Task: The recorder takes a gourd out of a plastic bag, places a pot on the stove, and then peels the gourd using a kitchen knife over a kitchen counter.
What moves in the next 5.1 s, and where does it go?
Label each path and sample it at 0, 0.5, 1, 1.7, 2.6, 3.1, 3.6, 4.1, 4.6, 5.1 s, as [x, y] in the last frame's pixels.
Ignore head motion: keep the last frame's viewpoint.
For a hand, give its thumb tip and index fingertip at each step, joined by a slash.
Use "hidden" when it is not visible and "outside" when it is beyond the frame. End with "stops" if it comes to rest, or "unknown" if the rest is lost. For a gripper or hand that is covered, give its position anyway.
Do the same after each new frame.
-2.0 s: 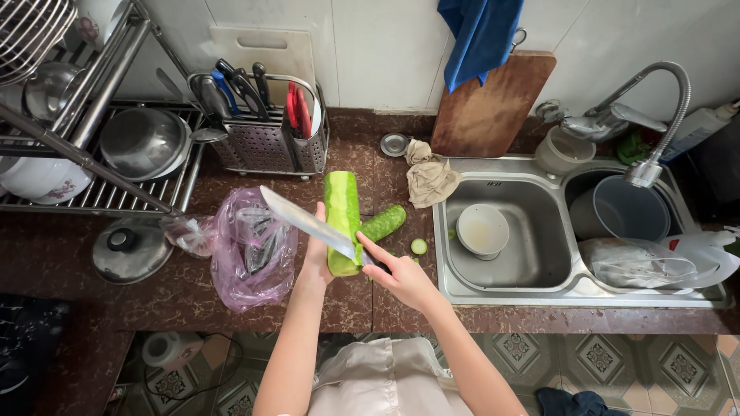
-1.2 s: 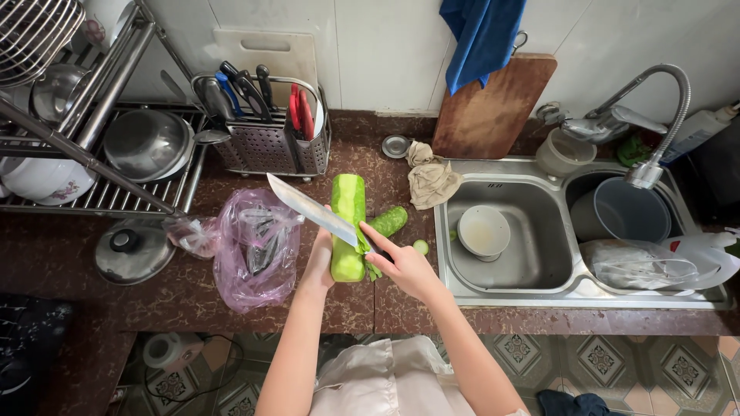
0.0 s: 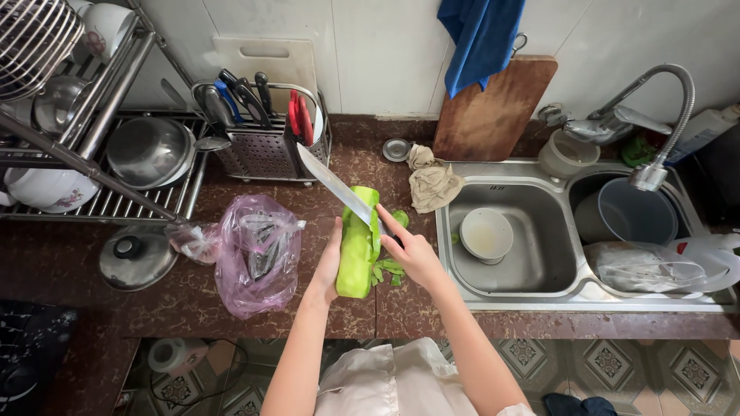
peeled green gourd piece: [358, 242] [358, 238] [358, 239] [361, 247] [347, 244] [361, 247] [329, 237] [335, 222] [341, 224] [346, 223]
large black-handled kitchen knife: [347, 196] [344, 209] [340, 203] [347, 188] [373, 189] [407, 190] [371, 196] [323, 257] [326, 256] [328, 252]
left hand: [336, 220]/[365, 225] [336, 217]/[365, 220] [335, 217]/[364, 221] [341, 225]/[370, 232] [329, 230]/[336, 223] [356, 241]/[349, 221] [297, 227]/[335, 224] [307, 210]/[337, 208] [317, 208]/[344, 210] [323, 205]/[341, 202]
right hand: [382, 241]/[382, 205] [381, 249]/[381, 212] [377, 246]/[377, 211] [379, 235]/[384, 197] [391, 230]/[383, 208] [380, 227]/[413, 190] [376, 251]/[391, 206] [369, 283]/[368, 235] [368, 284]/[364, 241] [372, 285]/[368, 244]

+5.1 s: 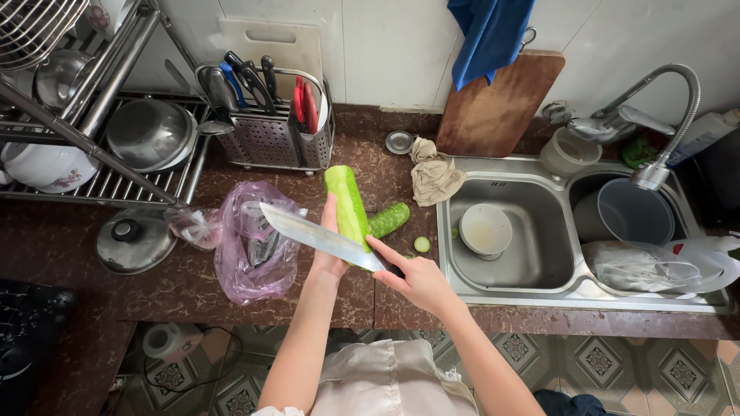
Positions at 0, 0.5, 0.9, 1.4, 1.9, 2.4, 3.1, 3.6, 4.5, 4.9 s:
large black-handled kitchen knife: [331, 244] [337, 239] [335, 240] [334, 231] [336, 226] [334, 217] [335, 206] [366, 195] [338, 220] [340, 211]
left hand: [327, 196]/[345, 194] [335, 200]/[346, 196] [333, 198]/[348, 193] [329, 201]/[349, 199] [334, 201]/[354, 198] [338, 203]/[355, 200] [340, 202]/[354, 198] [334, 202]/[349, 199] [338, 208]/[349, 205] [342, 212]/[353, 206]
right hand: [374, 278]/[371, 238] [378, 275]/[374, 234] [380, 276]/[375, 235] [377, 270]/[370, 235] [375, 263]/[369, 229] [374, 255]/[373, 221] [376, 249]/[372, 212] [390, 238]/[384, 212] [373, 253]/[371, 218] [375, 249]/[374, 213]

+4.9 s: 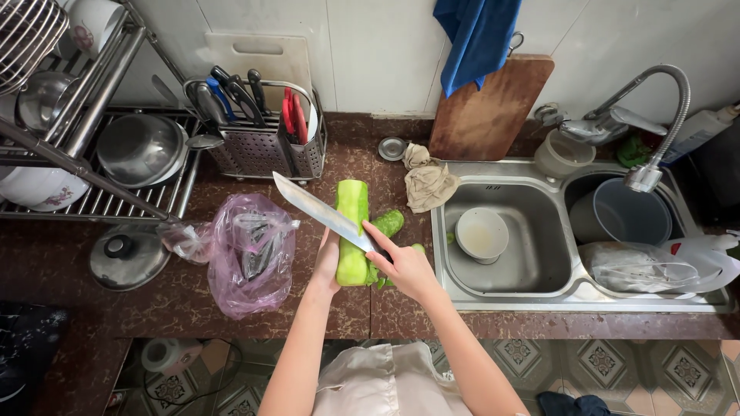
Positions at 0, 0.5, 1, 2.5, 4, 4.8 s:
peeled green gourd piece: [353, 232] [352, 232] [356, 234] [346, 246] [356, 258] [325, 246]
large black-handled kitchen knife: [333, 220] [334, 219] [337, 211] [366, 191] [343, 198] [373, 204]
left hand: [335, 220]/[347, 213] [335, 218]/[345, 211] [339, 218]/[354, 211] [328, 231]/[348, 229] [344, 239]/[357, 231] [298, 233]/[330, 229]
right hand: [369, 256]/[367, 221] [375, 254]/[375, 215] [373, 253]/[374, 217] [388, 241]/[379, 215] [373, 239]/[379, 203] [390, 241]/[399, 200]

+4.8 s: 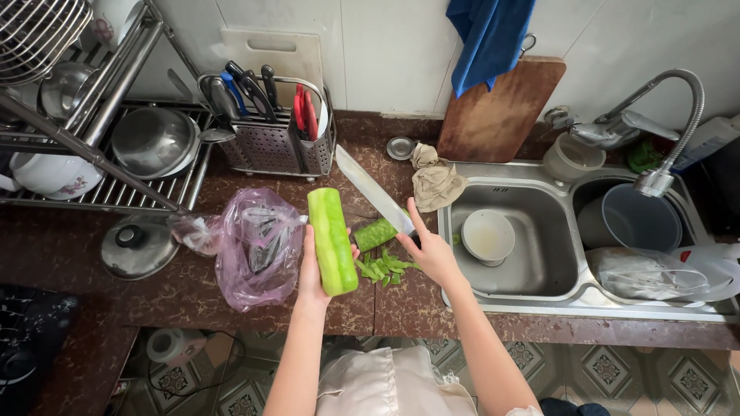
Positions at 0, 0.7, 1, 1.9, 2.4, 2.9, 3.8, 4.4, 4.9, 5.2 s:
peeled green gourd piece: [332, 240] [352, 220] [351, 218] [355, 224] [358, 226] [352, 225] [340, 230] [348, 222] [349, 226] [352, 229]
large black-handled kitchen knife: [380, 200] [334, 256] [334, 253] [336, 242] [337, 236] [334, 244] [362, 217] [332, 244] [330, 240] [331, 236]
left hand: [306, 227]/[338, 224] [336, 203]/[355, 203] [335, 201]/[353, 203] [342, 207]/[352, 207] [346, 207]/[356, 209] [339, 208]/[348, 207] [324, 211]/[339, 207] [332, 208]/[341, 203] [334, 211]/[347, 212] [336, 212]/[351, 212]
right hand: [397, 237]/[407, 197] [375, 290]/[375, 243] [374, 287]/[373, 243] [376, 280]/[373, 243] [376, 276]/[373, 239] [374, 282]/[370, 242] [390, 262]/[387, 229] [368, 280]/[364, 243] [368, 277]/[366, 242] [369, 273]/[367, 239]

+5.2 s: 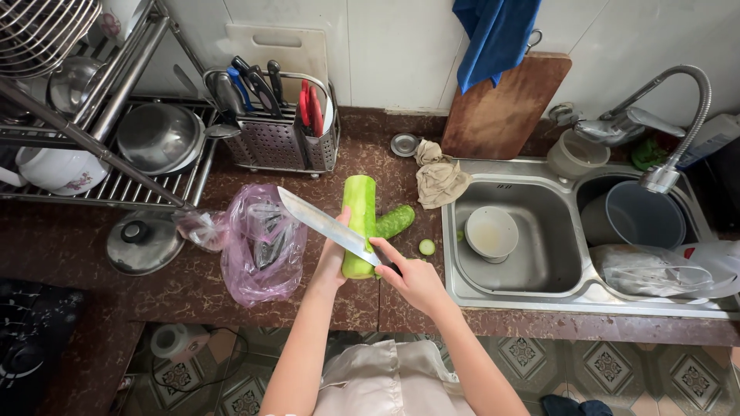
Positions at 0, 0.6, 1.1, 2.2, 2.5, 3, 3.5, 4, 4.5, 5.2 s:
peeled green gourd piece: [358, 226] [363, 229] [368, 234] [362, 231] [367, 237] [364, 235] [367, 237] [365, 247] [354, 243] [363, 255]
large black-handled kitchen knife: [339, 233] [341, 224] [365, 197] [342, 222] [352, 216] [346, 220] [346, 207] [360, 188] [342, 217] [351, 197]
left hand: [343, 210]/[358, 210] [348, 214]/[364, 212] [353, 217]/[368, 215] [347, 222]/[358, 215] [351, 224]/[361, 213] [349, 224]/[357, 213] [353, 223]/[364, 213] [352, 229]/[364, 222] [341, 228]/[353, 220] [349, 238]/[364, 231]
right hand: [377, 271]/[374, 237] [379, 265]/[379, 229] [398, 245]/[397, 214] [379, 259]/[378, 222] [386, 253]/[386, 217] [382, 257]/[380, 223] [379, 247]/[383, 210] [393, 236]/[393, 204] [380, 250]/[381, 210] [382, 239]/[382, 205]

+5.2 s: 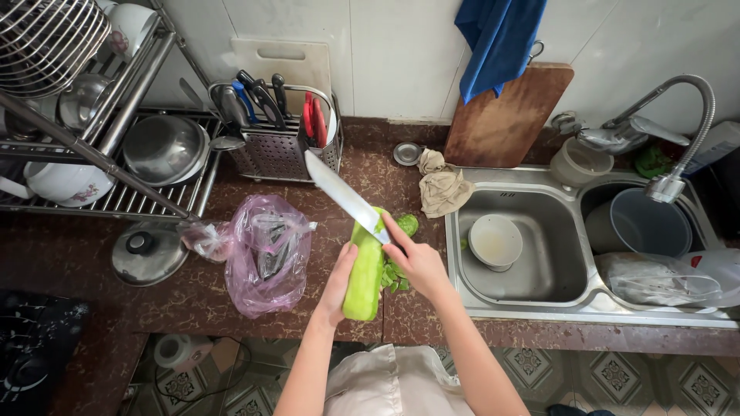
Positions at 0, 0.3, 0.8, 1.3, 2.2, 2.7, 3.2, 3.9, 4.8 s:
peeled green gourd piece: [367, 265] [367, 260] [368, 263] [367, 271] [342, 236] [345, 238] [347, 236] [346, 238] [352, 226]
large black-handled kitchen knife: [355, 207] [349, 220] [353, 208] [360, 200] [338, 268] [333, 277] [330, 270] [370, 221] [340, 256]
left hand: [353, 247]/[367, 240] [353, 246]/[364, 235] [355, 247]/[369, 238] [355, 253]/[370, 244] [321, 226]/[346, 226] [325, 220]/[349, 225] [325, 220]/[351, 224] [327, 216]/[353, 220] [334, 211]/[359, 214]
right hand: [385, 249]/[386, 215] [386, 257]/[392, 215] [386, 249]/[395, 208] [391, 241]/[393, 210] [384, 291]/[378, 249] [373, 302]/[367, 261] [370, 297]/[367, 259] [396, 264]/[384, 243] [378, 286]/[372, 248]

